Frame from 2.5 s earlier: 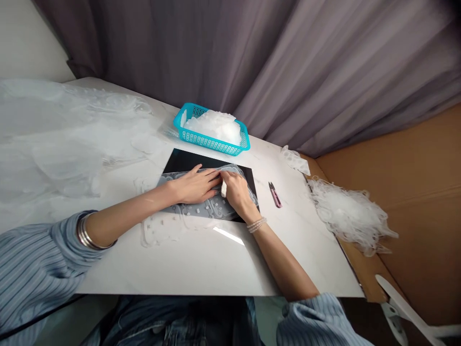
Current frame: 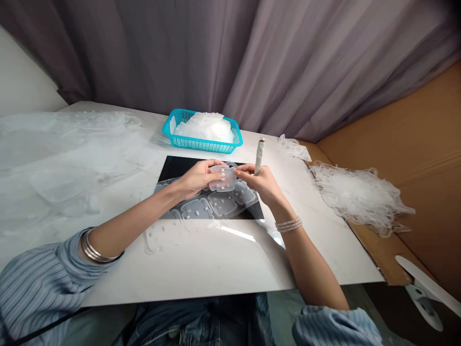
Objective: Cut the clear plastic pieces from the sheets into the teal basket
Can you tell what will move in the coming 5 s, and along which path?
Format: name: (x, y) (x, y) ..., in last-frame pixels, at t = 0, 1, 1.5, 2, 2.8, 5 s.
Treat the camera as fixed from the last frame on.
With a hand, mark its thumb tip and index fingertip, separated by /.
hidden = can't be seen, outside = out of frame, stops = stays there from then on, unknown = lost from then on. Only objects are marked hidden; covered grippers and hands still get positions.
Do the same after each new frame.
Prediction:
white-handled craft knife: (259, 159) (266, 158) (261, 159) (261, 160) (249, 120) hidden
clear plastic piece: (222, 178) (226, 172) (226, 163) (226, 158) (231, 133) hidden
left hand: (227, 175)/(228, 167) (218, 170)/(219, 167) (214, 165)/(220, 163) (209, 168)/(219, 163) (204, 162)/(212, 158) unknown
right hand: (236, 171)/(236, 173) (242, 168)/(241, 169) (243, 167)/(236, 168) (246, 168)/(237, 166) (233, 128)/(235, 135) unknown

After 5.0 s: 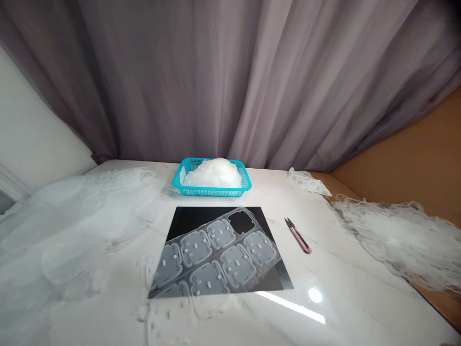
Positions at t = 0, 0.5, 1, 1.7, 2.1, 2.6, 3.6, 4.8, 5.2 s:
white-handled craft knife: hidden hidden (291, 229) (278, 257) (284, 289) (270, 303) (351, 247) (308, 270) (310, 263)
clear molded plastic sheet: (202, 267) (202, 267) (202, 267) (196, 270) (196, 269) (196, 269) (204, 258) (200, 258) (200, 258)
clear plastic piece: (259, 248) (259, 248) (259, 248) (259, 248) (259, 248) (259, 248) (284, 235) (229, 248) (242, 246)

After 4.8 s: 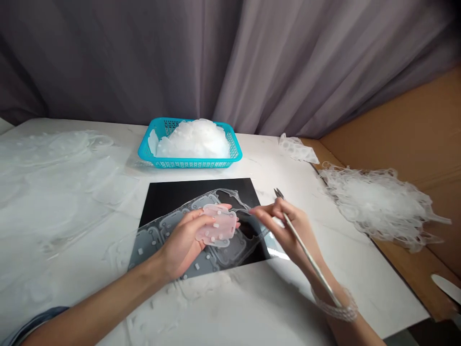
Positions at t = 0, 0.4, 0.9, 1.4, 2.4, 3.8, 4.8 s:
white-handled craft knife: (306, 252) (308, 244) (313, 242) (321, 258) (330, 261) (227, 129) (250, 180)
clear molded plastic sheet: (180, 245) (180, 245) (180, 245) (180, 245) (180, 245) (183, 251) (202, 227)
clear plastic piece: (217, 226) (231, 222) (235, 223) (235, 221) (235, 223) hidden hidden
left hand: (219, 215)/(230, 207) (215, 212)/(234, 219) (222, 220)/(232, 227) (221, 219)/(229, 229) (221, 220)/(222, 195) (195, 202)/(206, 192) (201, 184)/(203, 187)
right hand: (257, 211)/(283, 223) (251, 218)/(278, 228) (255, 218)/(283, 229) (258, 219)/(286, 236) (274, 211)/(265, 229) (212, 118)/(228, 131) (247, 167)/(253, 170)

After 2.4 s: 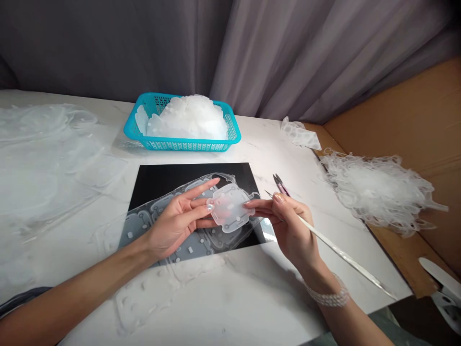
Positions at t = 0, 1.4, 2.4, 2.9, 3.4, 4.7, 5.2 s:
white-handled craft knife: (331, 246) (224, 102) (248, 164) (313, 193) (280, 204) (260, 235) (250, 217)
clear molded plastic sheet: (173, 235) (174, 235) (197, 211) (188, 210) (184, 206) stops
left hand: (215, 203)/(217, 178) (187, 185)/(200, 174) (195, 167)/(197, 171) (152, 174)/(165, 171) (206, 230)/(216, 214) (210, 238)/(216, 214) (210, 237)/(216, 214)
right hand: (272, 194)/(262, 213) (207, 87)/(224, 105) (246, 150)/(252, 153) (283, 172)/(266, 175) (241, 196)/(238, 194) (228, 220)/(219, 219) (221, 210)/(216, 212)

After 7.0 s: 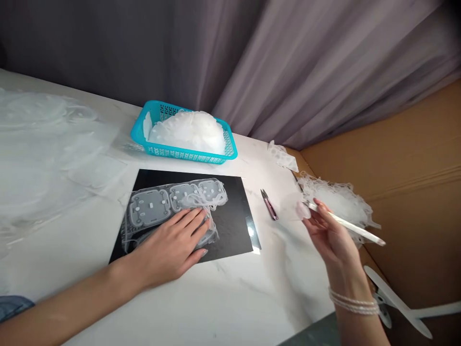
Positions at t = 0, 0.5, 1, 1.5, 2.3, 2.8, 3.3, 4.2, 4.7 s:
white-handled craft knife: (344, 223) (257, 202) (257, 205) (255, 208) (261, 206) (262, 206) (263, 206) (238, 116) (244, 204)
clear molded plastic sheet: (173, 213) (175, 216) (175, 216) (175, 216) (175, 216) (175, 216) (175, 216) (173, 223) (176, 219)
clear plastic piece: (292, 208) (209, 210) (210, 210) (211, 209) (209, 207) (207, 207) (206, 207) (188, 131) hidden
left hand: (204, 247)/(212, 224) (200, 214)/(203, 230) (198, 214)/(200, 229) (196, 213)/(195, 233) (195, 209)/(191, 185) (195, 208)/(196, 194) (193, 208)/(197, 196) (186, 205)/(192, 195) (204, 202)/(211, 186)
right hand: (319, 206)/(317, 202) (245, 192)/(241, 189) (245, 198)/(238, 196) (253, 195)/(237, 202) (263, 192)/(245, 205) (264, 193)/(249, 204) (266, 192)/(250, 204) (217, 102)/(198, 113) (230, 196)/(213, 204)

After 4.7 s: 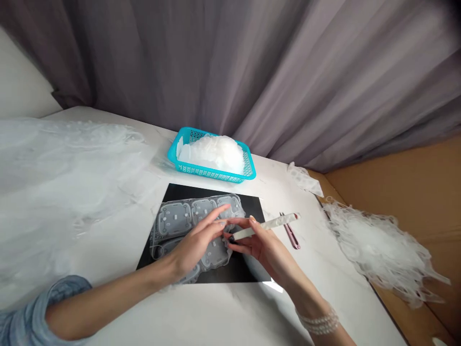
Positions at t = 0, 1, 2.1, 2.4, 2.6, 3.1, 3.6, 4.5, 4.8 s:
white-handled craft knife: (264, 226) (279, 193) (238, 215) (240, 232) (231, 233) (301, 205) (313, 215) (259, 258) (267, 239)
clear molded plastic sheet: (198, 233) (207, 232) (201, 242) (202, 244) (202, 240) (200, 241) (199, 241) (202, 244) (202, 245)
clear plastic piece: (229, 206) (229, 206) (229, 206) (229, 206) (229, 206) (260, 203) (259, 206) (222, 233) (214, 220)
left hand: (225, 219)/(231, 204) (216, 240)/(230, 225) (219, 249)/(219, 217) (217, 251)/(219, 217) (217, 250)/(218, 215) (213, 245)/(221, 215) (223, 218)/(229, 219) (230, 227)/(223, 241) (222, 213)/(222, 216)
right hand: (250, 216)/(232, 222) (274, 179)/(257, 190) (224, 209)/(219, 214) (226, 219)/(219, 223) (223, 216)/(215, 212) (275, 201)/(268, 199) (283, 205)/(274, 199) (237, 221)/(255, 230) (249, 208)/(262, 222)

